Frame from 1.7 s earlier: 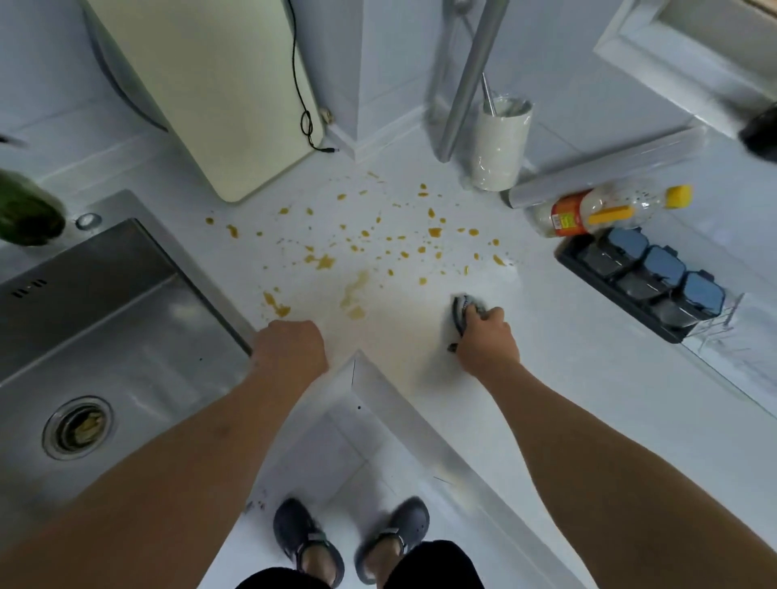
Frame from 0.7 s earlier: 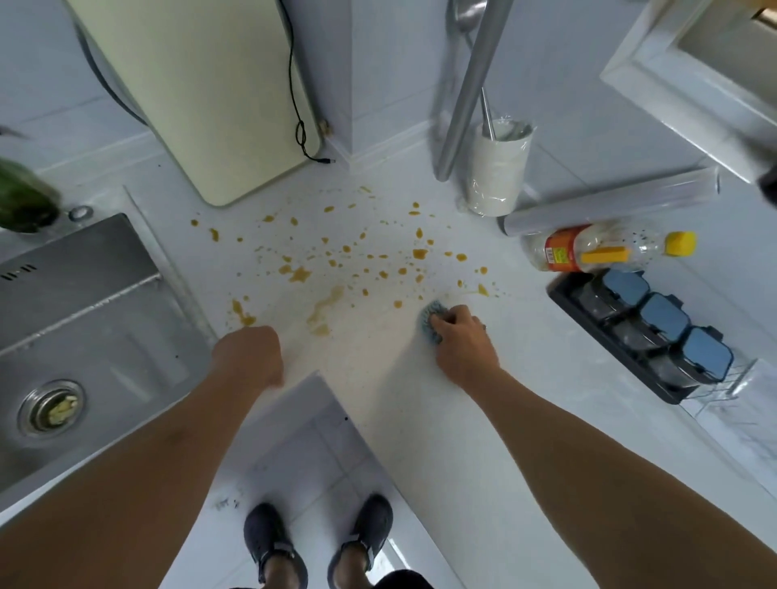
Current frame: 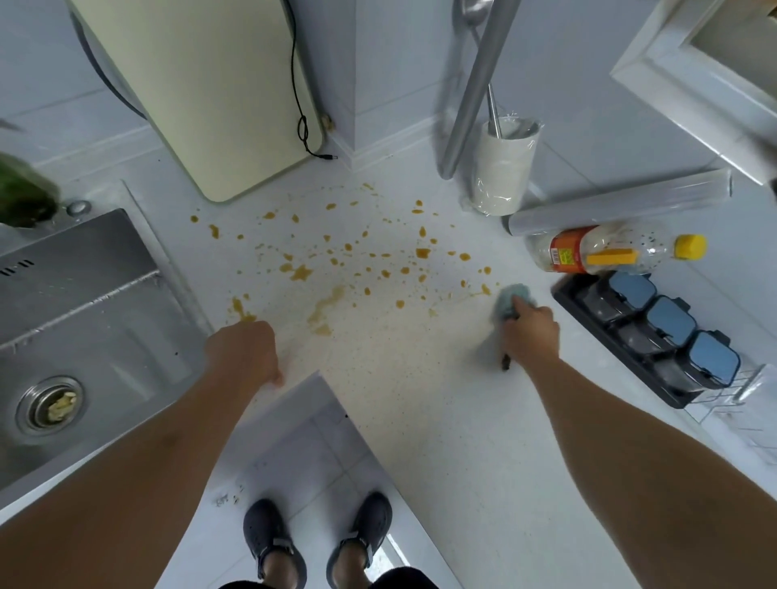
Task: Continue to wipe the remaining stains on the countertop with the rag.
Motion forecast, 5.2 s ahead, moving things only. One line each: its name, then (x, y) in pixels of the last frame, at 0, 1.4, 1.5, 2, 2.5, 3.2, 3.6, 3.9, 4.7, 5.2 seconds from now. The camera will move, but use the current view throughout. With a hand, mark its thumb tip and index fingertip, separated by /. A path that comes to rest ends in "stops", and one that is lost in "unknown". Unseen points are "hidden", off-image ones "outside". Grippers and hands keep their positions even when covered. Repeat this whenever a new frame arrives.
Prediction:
blue-green rag: (514, 304) (434, 295) (385, 302) (467, 304) (443, 312) (419, 314) (300, 311) (371, 302) (299, 305) (367, 315)
left hand: (274, 381)/(258, 362) (267, 379)/(256, 369) (269, 380)/(256, 370) (260, 379)/(257, 373) (270, 382)/(255, 371) (281, 377)/(244, 368) (233, 417)/(213, 376) (237, 415)/(220, 384) stops
right hand: (516, 320)/(514, 302) (428, 313)/(438, 292) (384, 327)/(389, 293) (473, 312)/(478, 292) (449, 333)/(448, 312) (422, 335)/(427, 314) (302, 337)/(307, 301) (369, 329)/(378, 303) (298, 329)/(308, 293) (361, 342)/(376, 316)

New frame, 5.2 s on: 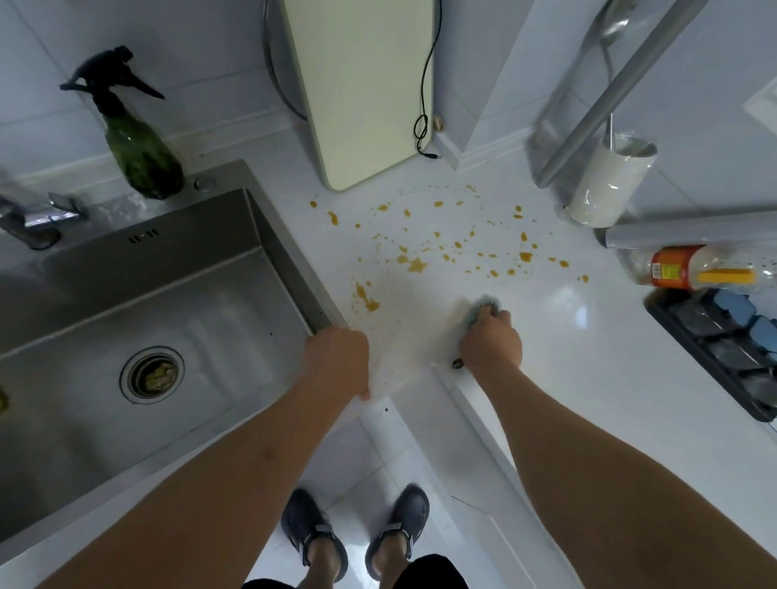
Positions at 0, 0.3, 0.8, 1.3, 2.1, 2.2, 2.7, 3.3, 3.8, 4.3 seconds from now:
blue-green rag: (482, 311) (394, 284) (368, 302) (354, 302) (389, 318) (424, 317) (578, 324) (591, 266) (577, 263) (551, 272)
left hand: (369, 394)/(348, 361) (360, 390)/(339, 342) (342, 388)/(339, 347) (344, 389)/(340, 349) (359, 377)/(351, 343) (373, 350)/(364, 330) (463, 328)/(412, 294) (468, 329)/(427, 311) (476, 326)/(434, 308) (478, 326)/(437, 309)
right hand: (478, 336)/(487, 312) (404, 300)/(397, 270) (364, 342)/(349, 321) (353, 326)/(339, 305) (392, 342)/(382, 316) (427, 343)/(417, 315) (571, 346)/(571, 319) (586, 286)/(586, 264) (579, 278)/(575, 268) (558, 285)/(543, 265)

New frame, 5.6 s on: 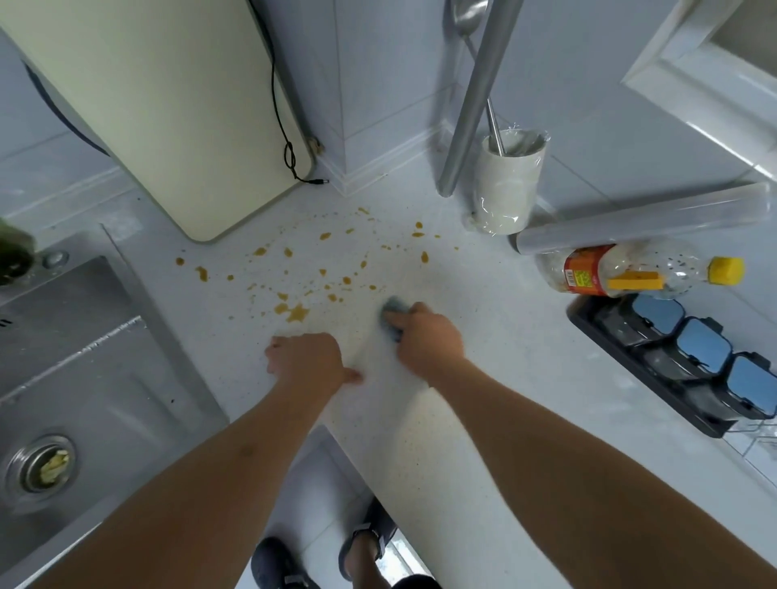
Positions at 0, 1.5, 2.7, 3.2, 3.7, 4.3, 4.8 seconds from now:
blue-green rag: (393, 315) (427, 313) (298, 351) (448, 271) (368, 249) (343, 246) (360, 254)
left hand: (366, 374)/(320, 364) (367, 375)/(316, 370) (235, 399)/(207, 362) (294, 352)/(237, 334) (292, 357)/(235, 333) (293, 359)/(246, 338) (292, 361)/(248, 338)
right hand: (403, 340)/(382, 315) (442, 334)/(430, 305) (297, 375)/(310, 344) (449, 303)/(453, 279) (387, 266)/(368, 242) (353, 264)/(340, 239) (365, 285)/(362, 246)

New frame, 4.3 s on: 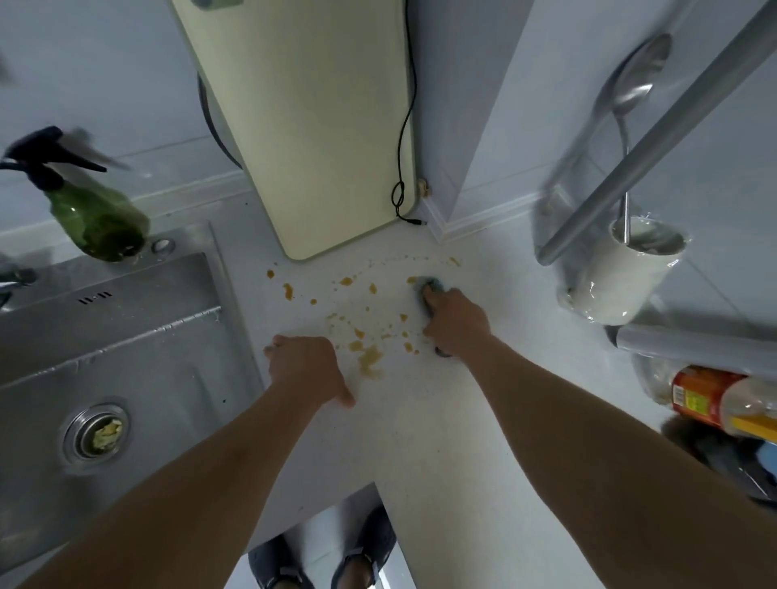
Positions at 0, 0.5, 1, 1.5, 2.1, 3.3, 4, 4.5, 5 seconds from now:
blue-green rag: (429, 294) (445, 307) (508, 318) (432, 335) (383, 345) (419, 332) (395, 330) (287, 350) (532, 345)
left hand: (358, 403)/(315, 366) (357, 404)/(317, 366) (359, 402)/(318, 363) (357, 404)/(319, 362) (359, 401)/(315, 368) (282, 408)/(253, 327) (280, 410)/(252, 326) (274, 383)/(257, 335) (350, 371)/(293, 318)
right hand: (436, 316)/(427, 285) (443, 340)/(448, 298) (500, 344)/(511, 314) (427, 374)/(436, 324) (383, 385)/(393, 338) (410, 364)/(419, 334) (396, 365)/(395, 328) (272, 390)/(279, 354) (518, 375)/(534, 341)

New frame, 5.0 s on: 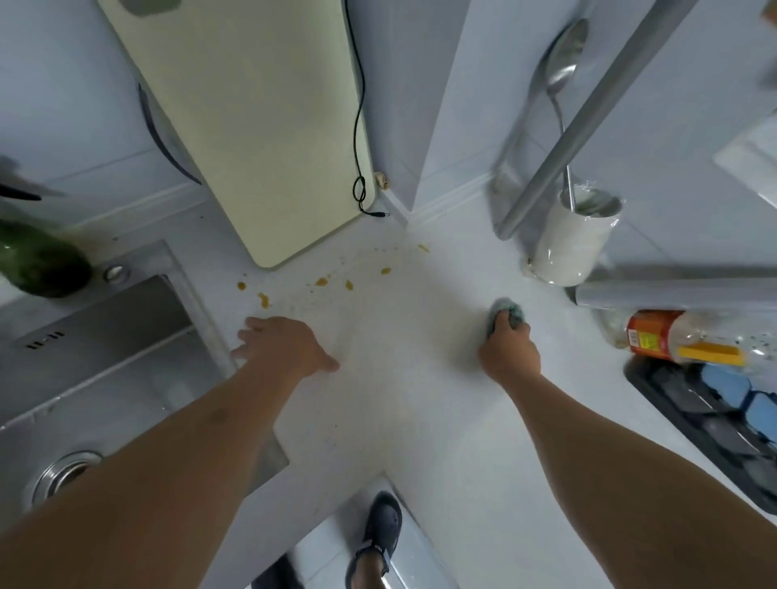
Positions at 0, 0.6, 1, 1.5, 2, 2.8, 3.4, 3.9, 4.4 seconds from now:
blue-green rag: (504, 315) (338, 274) (384, 248) (333, 299) (291, 303) (327, 283) (315, 294) (240, 300) (402, 283)
left hand: (342, 368)/(273, 327) (339, 363)/(285, 347) (335, 362)/(279, 341) (338, 360)/(261, 321) (250, 377)/(210, 322) (257, 373)/(212, 317) (255, 372)/(212, 320) (251, 365)/(215, 318) (270, 345)/(250, 321)
right hand: (496, 344)/(505, 311) (344, 303)/(337, 272) (387, 268)/(383, 242) (352, 321)/(325, 295) (296, 322)/(290, 297) (336, 313)/(331, 284) (327, 322)/(307, 293) (243, 345)/(240, 312) (391, 306)/(397, 275)

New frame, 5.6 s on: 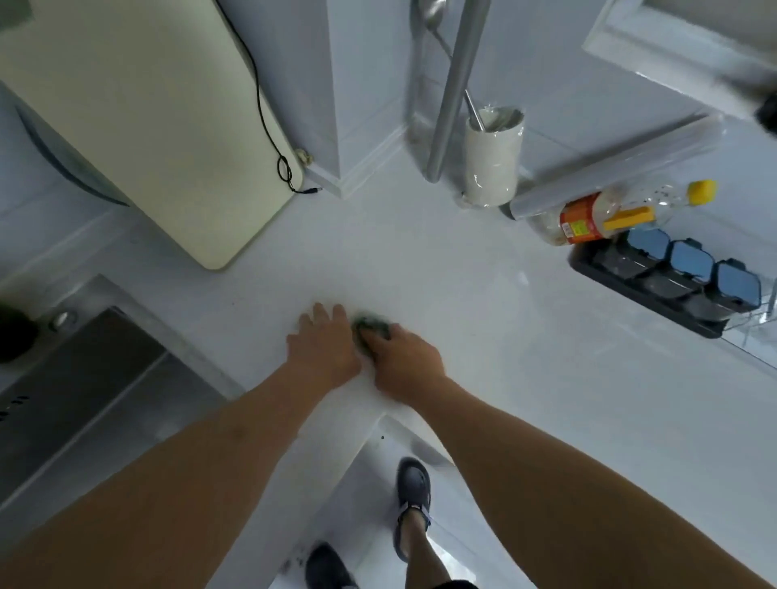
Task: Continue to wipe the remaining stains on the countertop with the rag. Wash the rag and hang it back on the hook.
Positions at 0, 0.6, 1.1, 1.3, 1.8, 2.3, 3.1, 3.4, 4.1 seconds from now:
blue-green rag: (370, 330) (400, 352) (548, 435) (634, 501) (743, 574) (501, 588) outside outside outside
left hand: (348, 354)/(334, 309) (358, 407)/(322, 332) (472, 463)/(476, 408) (522, 505)/(515, 453) (532, 522)/(515, 467) outside outside outside outside
right hand: (378, 367)/(360, 333) (392, 393)/(396, 347) (540, 479)/(542, 424) (640, 541)/(630, 498) outside/(733, 573) outside/(491, 543) outside outside outside

